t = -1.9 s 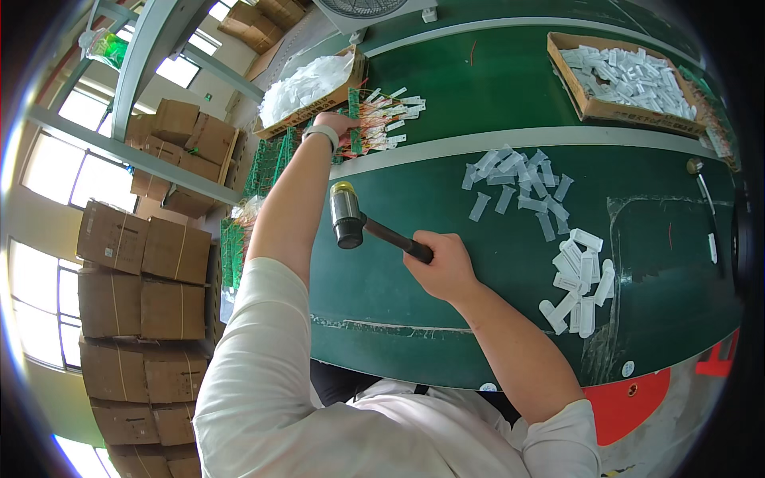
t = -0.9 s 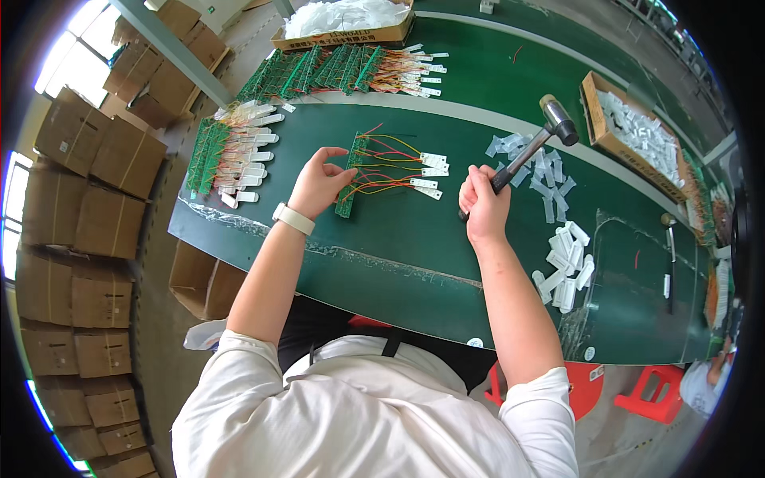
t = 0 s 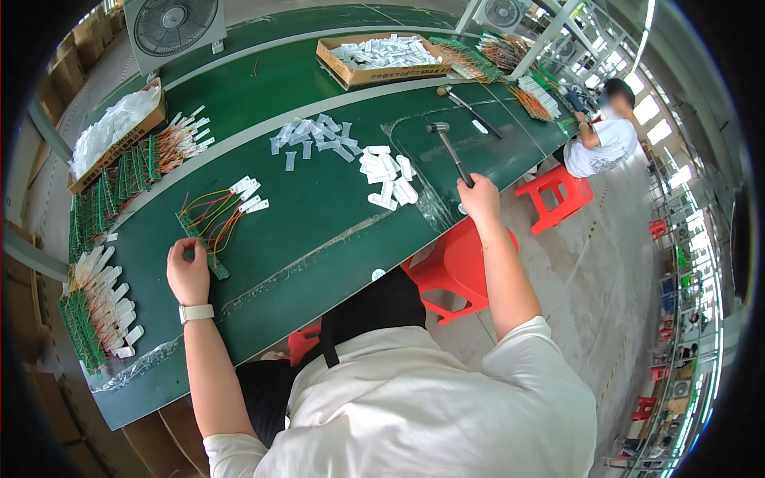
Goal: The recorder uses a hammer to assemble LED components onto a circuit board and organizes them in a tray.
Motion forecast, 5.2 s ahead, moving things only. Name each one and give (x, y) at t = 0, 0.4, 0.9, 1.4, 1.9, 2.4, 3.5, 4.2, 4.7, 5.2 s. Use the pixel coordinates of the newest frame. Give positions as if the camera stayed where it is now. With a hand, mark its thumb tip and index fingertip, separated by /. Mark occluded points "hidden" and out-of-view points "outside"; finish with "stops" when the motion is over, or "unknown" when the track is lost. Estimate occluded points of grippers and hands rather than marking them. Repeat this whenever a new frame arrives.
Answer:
mallet hammer with black grip: (452, 153) (444, 159) (398, 157) (357, 209) stops
cardboard tray of white plastic housings: (382, 59) (382, 59) (382, 59) (382, 59) (382, 59) (382, 59) (382, 59) (381, 57) (388, 67) (417, 90)
left hand: (196, 242)/(194, 242) (201, 243)/(199, 241) (202, 244)/(199, 242) (210, 243)/(201, 238) (205, 248)/(200, 245) (199, 253)/(195, 248) (205, 249)/(201, 244) (204, 259)/(201, 254) stops
right hand: (458, 180)/(462, 183) (454, 176)/(461, 168) (406, 182)/(411, 173) (385, 203)/(385, 191) (378, 199)/(383, 189) (370, 206)/(368, 190) (378, 161)/(377, 159) (376, 69)/(375, 77) (415, 76)/(409, 83) (456, 109)/(453, 111)

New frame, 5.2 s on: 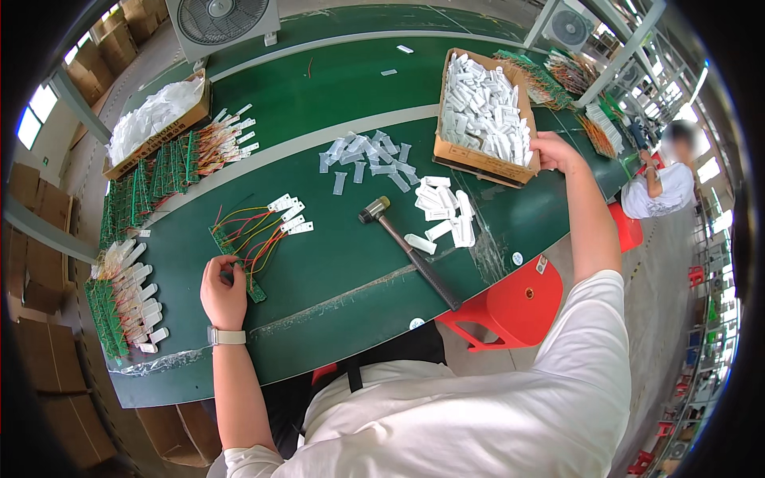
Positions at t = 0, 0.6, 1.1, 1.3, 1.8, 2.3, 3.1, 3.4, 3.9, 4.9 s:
handful of white plastic housings: hidden hidden hidden hidden (466, 132) (468, 126) (456, 159) (448, 180) (443, 200) (444, 205)
right hand: (524, 140)/(520, 139) (466, 133)/(481, 106) (481, 157)/(465, 126) (473, 157)/(469, 125) (471, 150)/(458, 126) (465, 150)/(463, 126) (477, 88)/(477, 60) (451, 202)/(436, 185) (444, 231)/(426, 196) (445, 139)/(451, 101)

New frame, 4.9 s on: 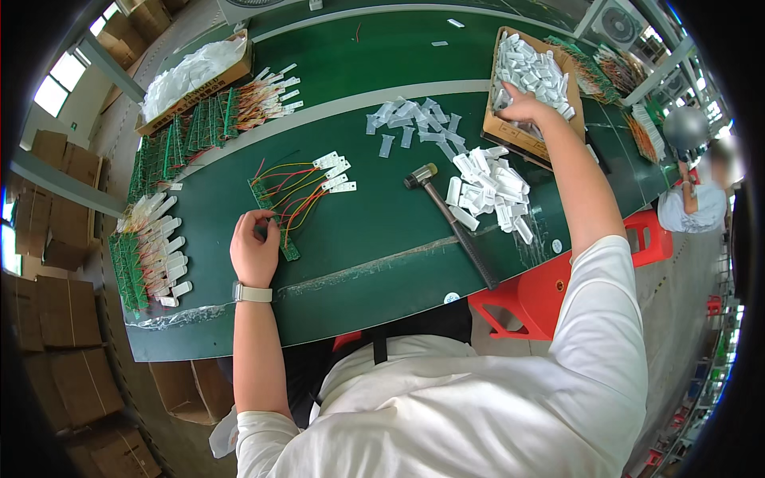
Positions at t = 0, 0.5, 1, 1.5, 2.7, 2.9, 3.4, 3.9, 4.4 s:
cardboard tray of white plastic housings: (533, 90) (533, 90) (533, 90) (533, 90) (479, 47) (461, 49) (465, 41) (424, 36) (424, 36)
handful of white plastic housings: (507, 100) (513, 95) (540, 92) (481, 186) (486, 189) (486, 189) (486, 189) (486, 189) hidden
left hand: (272, 221)/(270, 215) (268, 220)/(266, 213) (270, 218)/(267, 212) (273, 218)/(270, 211) (274, 219)/(272, 212) (278, 220)/(276, 213) (290, 215)/(282, 208) (391, 237)/(386, 226) (474, 278)/(480, 259)
right hand: (495, 117)/(502, 81) (504, 109)/(510, 88) (527, 110)/(529, 82) (468, 199)/(471, 180) (485, 52)/(494, 44) (433, 63)/(446, 61) (413, 54)/(429, 52) (375, 4)/outside (237, 59)/(229, 33)

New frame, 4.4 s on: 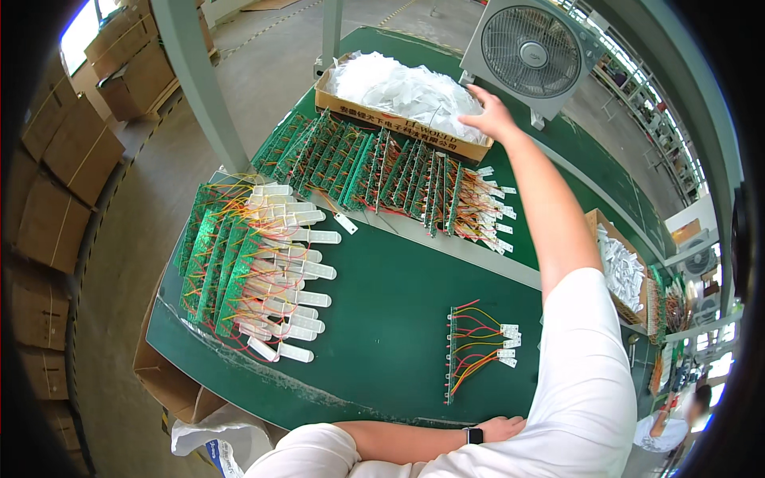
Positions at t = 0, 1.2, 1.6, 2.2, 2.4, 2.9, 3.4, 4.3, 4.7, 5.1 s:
handful of translucent plastic strips: (460, 110) (451, 105) (452, 103) (466, 90) (470, 80) (482, 86) (512, 86) (582, 320) (569, 322) (560, 324)
left hand: (513, 438)/(522, 426) (493, 443)/(502, 436) (501, 437)/(509, 432) (510, 451)/(519, 434) (507, 454)/(520, 435) (505, 448)/(519, 430) (505, 444)/(517, 433) (495, 443)/(516, 434) stops
right hand: (459, 120)/(467, 83) (433, 122)/(452, 100) (440, 119)/(449, 98) (456, 97)/(465, 73) (461, 89)/(475, 67) (472, 82)/(490, 68) (509, 78)/(518, 66) (580, 318)/(588, 298) (575, 317)/(579, 298) (582, 314)/(586, 294)

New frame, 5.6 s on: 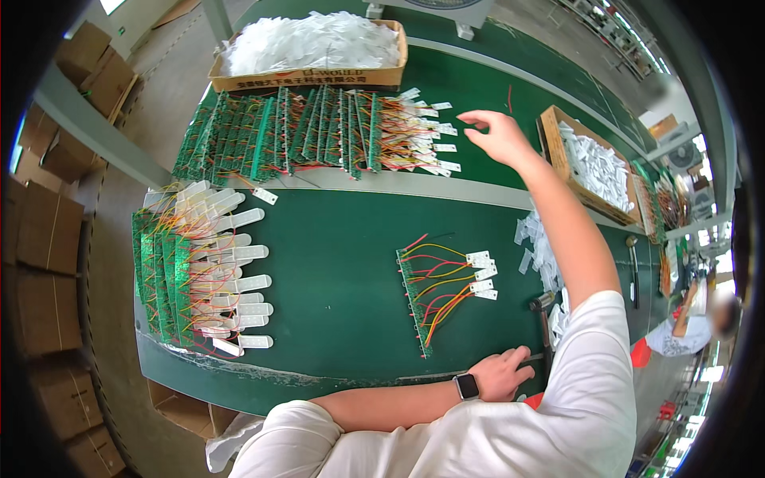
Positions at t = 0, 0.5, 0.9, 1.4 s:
single translucent plastic strip: (409, 94) (419, 93) (614, 276) (597, 360)
left hand: (512, 385)/(529, 372) (514, 384)/(529, 369) (507, 383)/(523, 373) (487, 364)/(509, 360)
right hand: (467, 132)/(462, 116) (429, 87)/(426, 81) (619, 278)/(620, 265) (583, 352)/(593, 337)

